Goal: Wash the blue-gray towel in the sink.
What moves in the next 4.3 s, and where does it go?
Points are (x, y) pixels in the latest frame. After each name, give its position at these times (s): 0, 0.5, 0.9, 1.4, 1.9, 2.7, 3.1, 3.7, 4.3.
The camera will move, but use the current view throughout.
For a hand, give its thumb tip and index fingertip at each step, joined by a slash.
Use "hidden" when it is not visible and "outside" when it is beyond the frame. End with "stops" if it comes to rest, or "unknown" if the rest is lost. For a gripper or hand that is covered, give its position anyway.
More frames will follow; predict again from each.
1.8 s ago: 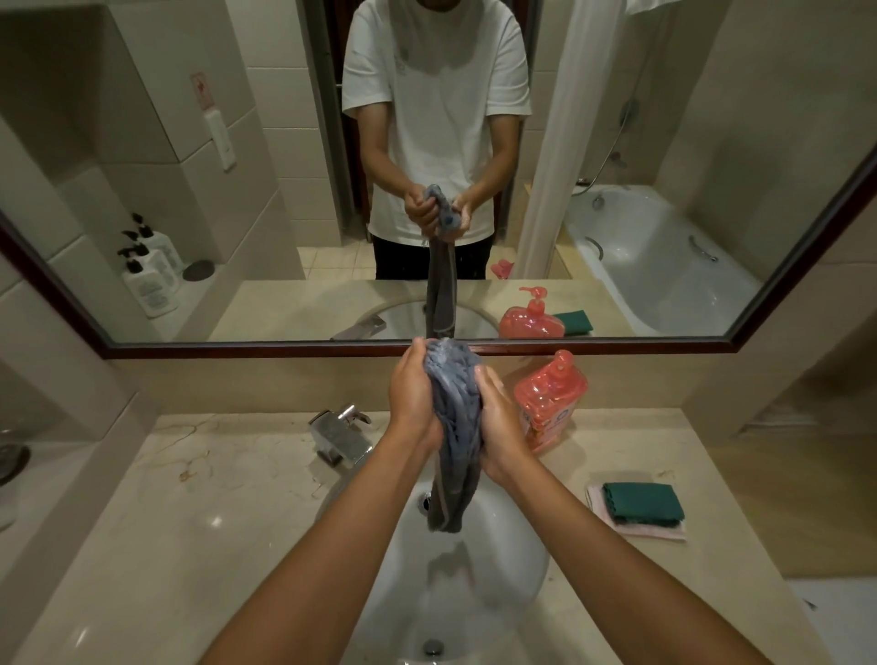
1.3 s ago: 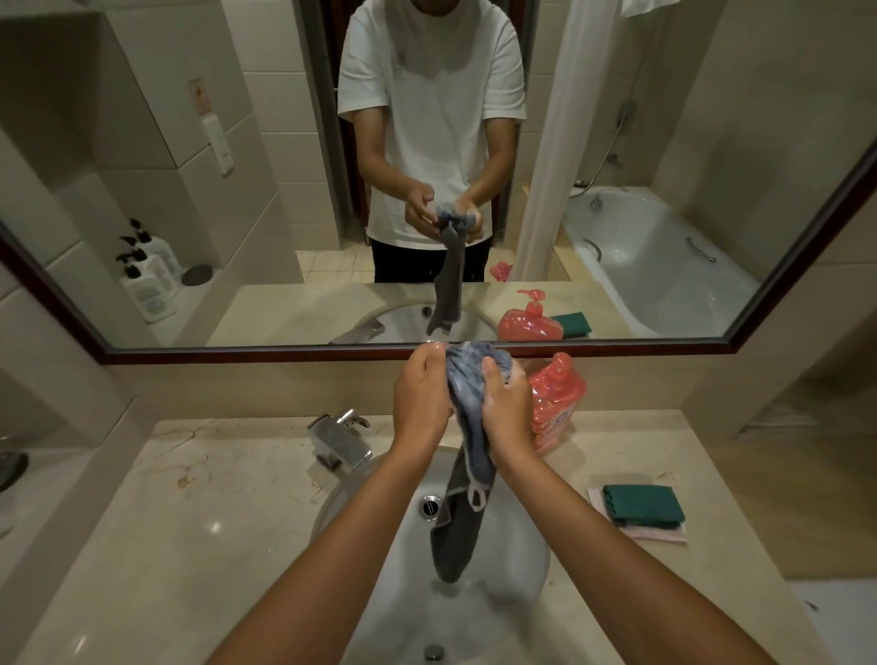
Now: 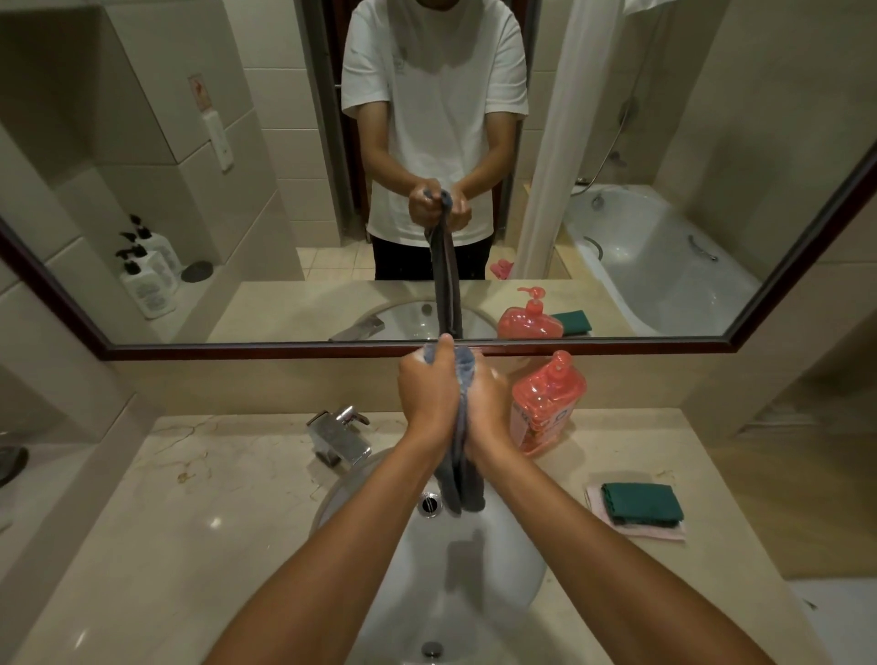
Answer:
blue-gray towel: (462, 428) (454, 464) (462, 457) (459, 468) (451, 462) (460, 457) (474, 422) (472, 420) (453, 442)
left hand: (443, 339)/(453, 367) (437, 348)/(447, 373) (442, 351)/(452, 376) (450, 372)/(464, 393) (438, 359)/(449, 383) (437, 345)/(468, 373) (438, 376)/(478, 390) (443, 375)/(450, 383) (428, 363)/(442, 384)
right hand: (469, 361)/(446, 376) (472, 372)/(447, 389) (464, 374)/(445, 387) (467, 382)/(454, 392) (464, 378)/(447, 393) (463, 361)/(441, 376) (491, 328)/(467, 341) (494, 355)/(480, 372) (461, 383)/(459, 400)

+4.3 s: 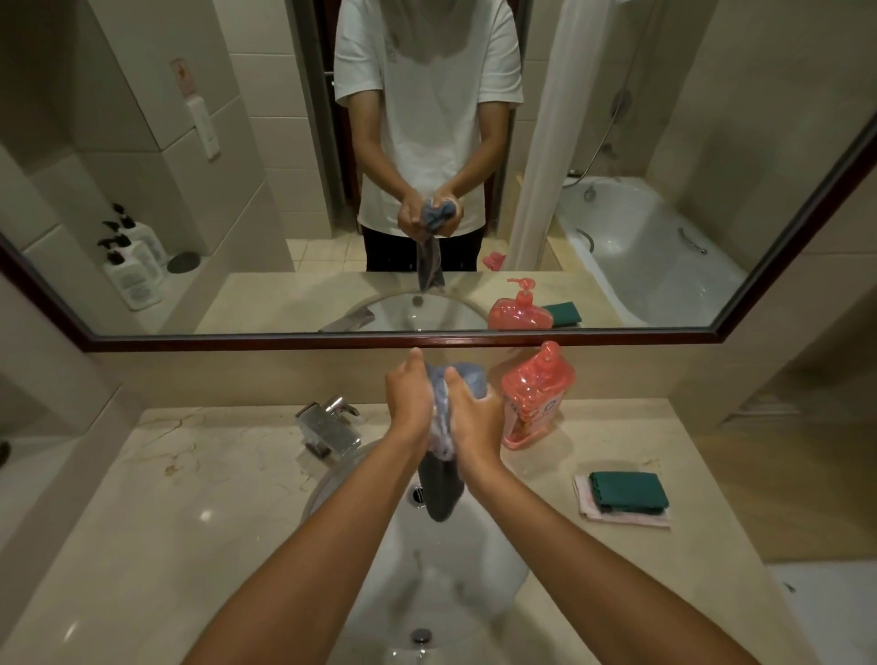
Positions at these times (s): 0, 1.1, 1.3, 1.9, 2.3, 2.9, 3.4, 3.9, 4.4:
blue-gray towel: (441, 432) (451, 404) (436, 426) (453, 403) (454, 396) (465, 399) (442, 371) (443, 380) (442, 381)
left hand: (416, 354)/(430, 374) (429, 349)/(443, 384) (411, 342)/(422, 367) (440, 342)/(443, 371) (433, 326)/(436, 342) (465, 341)/(458, 348) (421, 328)/(435, 338) (400, 314)/(429, 343) (423, 331)/(457, 355)
right hand: (449, 373)/(447, 390) (458, 345)/(450, 362) (445, 356)/(439, 374) (456, 353)/(446, 371) (464, 358)/(432, 368) (482, 352)/(452, 370) (467, 382)/(456, 389) (483, 366)/(472, 373) (454, 342)/(450, 346)

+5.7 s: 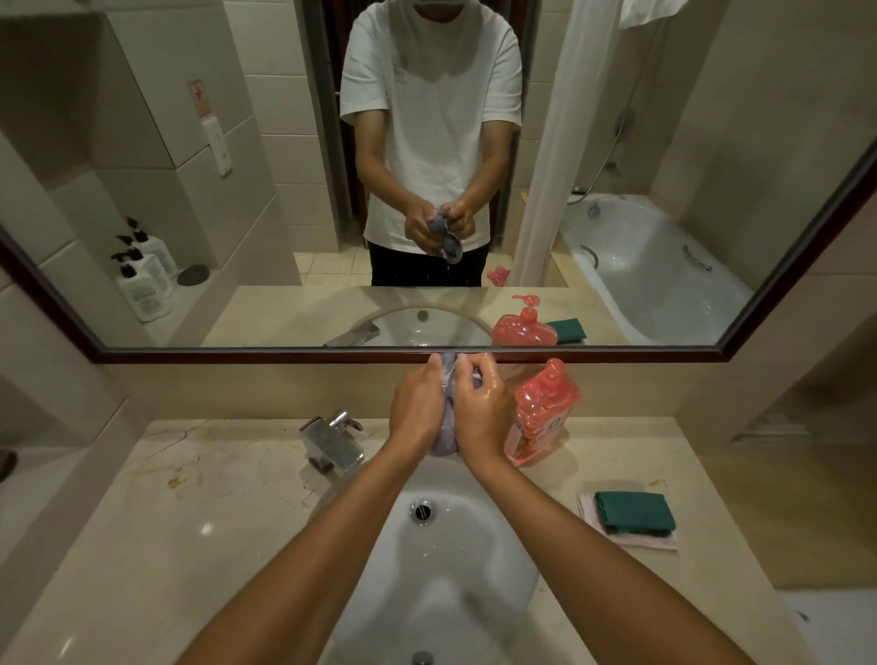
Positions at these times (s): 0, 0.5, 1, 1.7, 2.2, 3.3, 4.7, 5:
blue-gray towel: (448, 404) (440, 414) (458, 416) (457, 392) (464, 422) (453, 413) (455, 407) (465, 413)
left hand: (428, 355)/(455, 383) (409, 357)/(439, 386) (438, 362)/(462, 392) (436, 359)/(479, 371) (459, 363)/(479, 379) (442, 360)/(452, 378) (449, 361)/(448, 391) (453, 359)/(450, 395)
right hand: (462, 359)/(458, 374) (457, 375)/(451, 391) (473, 352)/(465, 372) (461, 373)/(478, 353) (484, 365)/(468, 376) (480, 372)/(464, 384) (472, 372)/(462, 381) (481, 355)/(469, 386)

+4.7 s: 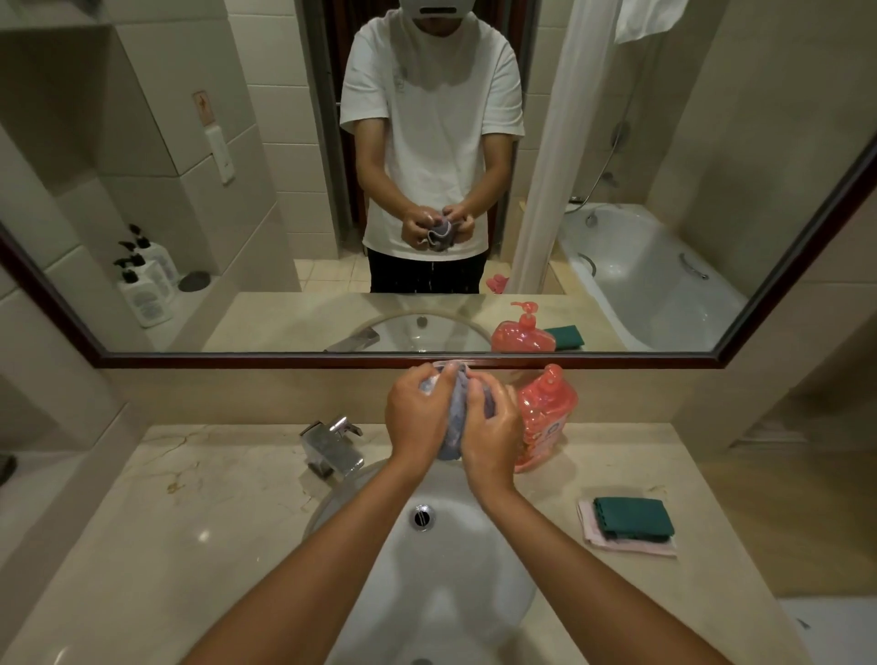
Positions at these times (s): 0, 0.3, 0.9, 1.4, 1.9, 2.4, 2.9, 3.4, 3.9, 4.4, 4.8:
blue-gray towel: (455, 411) (464, 418) (445, 425) (452, 427) (453, 423) (467, 426) (472, 409) (465, 414) (458, 425) (447, 422) (456, 431)
left hand: (449, 367)/(447, 396) (452, 364)/(450, 399) (433, 357)/(440, 400) (441, 362)/(445, 408) (437, 359)/(444, 401) (453, 368)/(466, 381) (449, 360)/(477, 378) (445, 384)/(450, 394) (432, 367)/(459, 396) (425, 359)/(428, 397) (450, 372)/(458, 400)
right hand: (472, 377)/(462, 386) (480, 360)/(468, 391) (461, 377)/(451, 412) (476, 381)/(458, 408) (477, 379)/(461, 412) (471, 383)/(453, 393) (502, 360)/(490, 374) (525, 362)/(523, 364) (460, 374)/(455, 384) (462, 374)/(460, 392) (478, 362)/(466, 382)

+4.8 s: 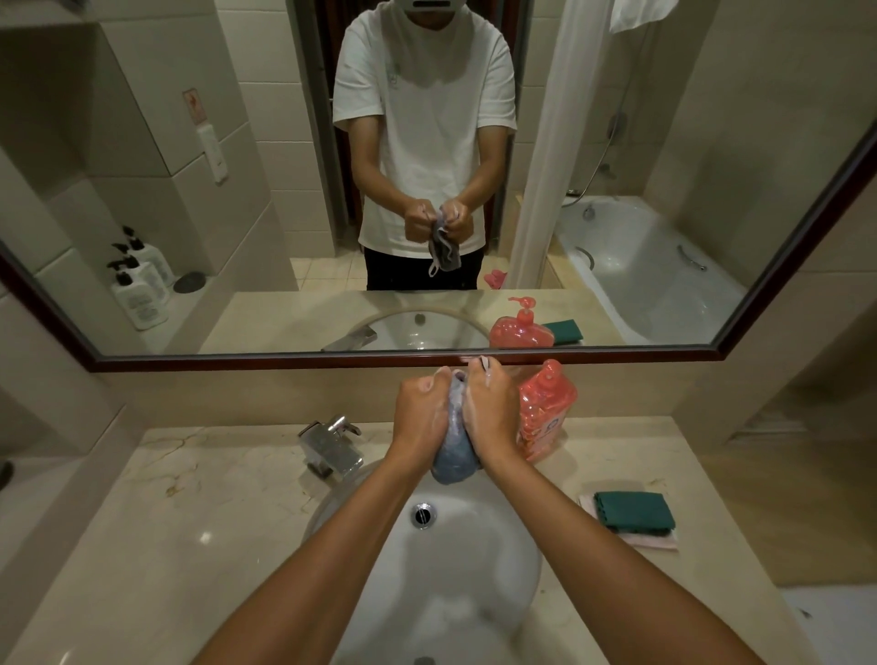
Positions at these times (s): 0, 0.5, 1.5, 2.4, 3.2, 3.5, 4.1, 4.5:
blue-gray towel: (455, 429) (451, 426) (460, 436) (461, 404) (460, 399) (460, 416) (439, 418) (461, 432)
left hand: (448, 370)/(456, 398) (444, 366)/(450, 395) (465, 370)/(471, 409) (440, 354)/(462, 372) (447, 350)/(447, 358) (456, 364)/(463, 377) (400, 340)/(406, 356) (455, 357)/(476, 384)
right hand: (476, 359)/(464, 379) (474, 365)/(461, 386) (486, 355)/(470, 384) (471, 368)/(480, 373) (467, 371)/(454, 366) (475, 364)/(470, 391) (483, 356)/(478, 366) (477, 346)/(470, 379)

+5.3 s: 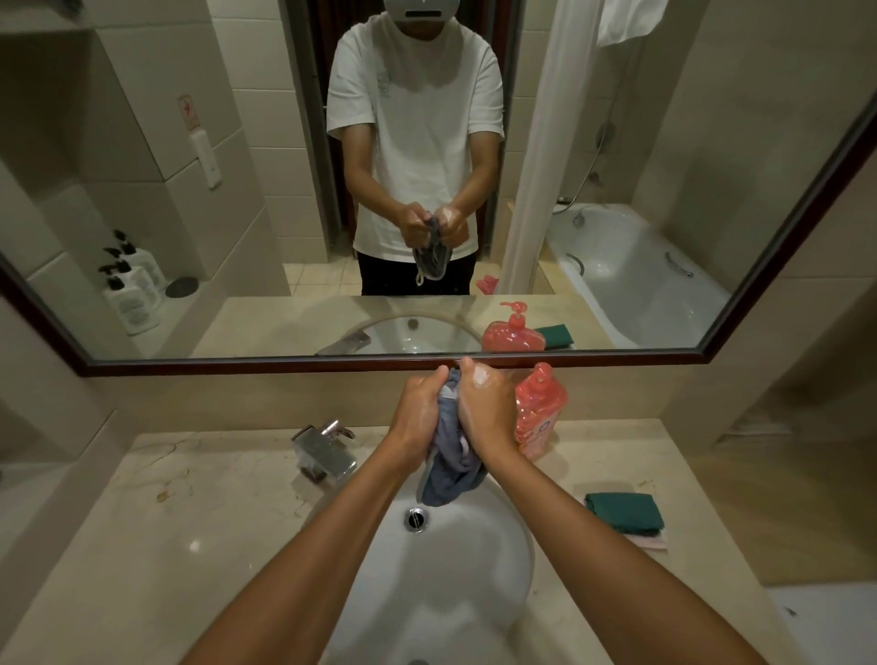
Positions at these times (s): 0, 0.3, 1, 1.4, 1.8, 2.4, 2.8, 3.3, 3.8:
blue-gray towel: (451, 441) (450, 435) (469, 418) (467, 411) (455, 423) (461, 426) (448, 428) (464, 432) (464, 440)
left hand: (444, 369)/(474, 393) (424, 365)/(457, 391) (436, 384)/(450, 398) (437, 384)/(464, 400) (439, 362)/(433, 384) (449, 376)/(487, 404) (437, 365)/(446, 397) (444, 367)/(438, 409) (456, 374)/(456, 414)
right hand: (469, 357)/(458, 388) (465, 367)/(449, 385) (487, 365)/(481, 369) (487, 376)/(479, 377) (465, 372)/(457, 386) (493, 364)/(475, 397) (458, 373)/(455, 402) (467, 367)/(459, 394) (473, 379)/(467, 402)

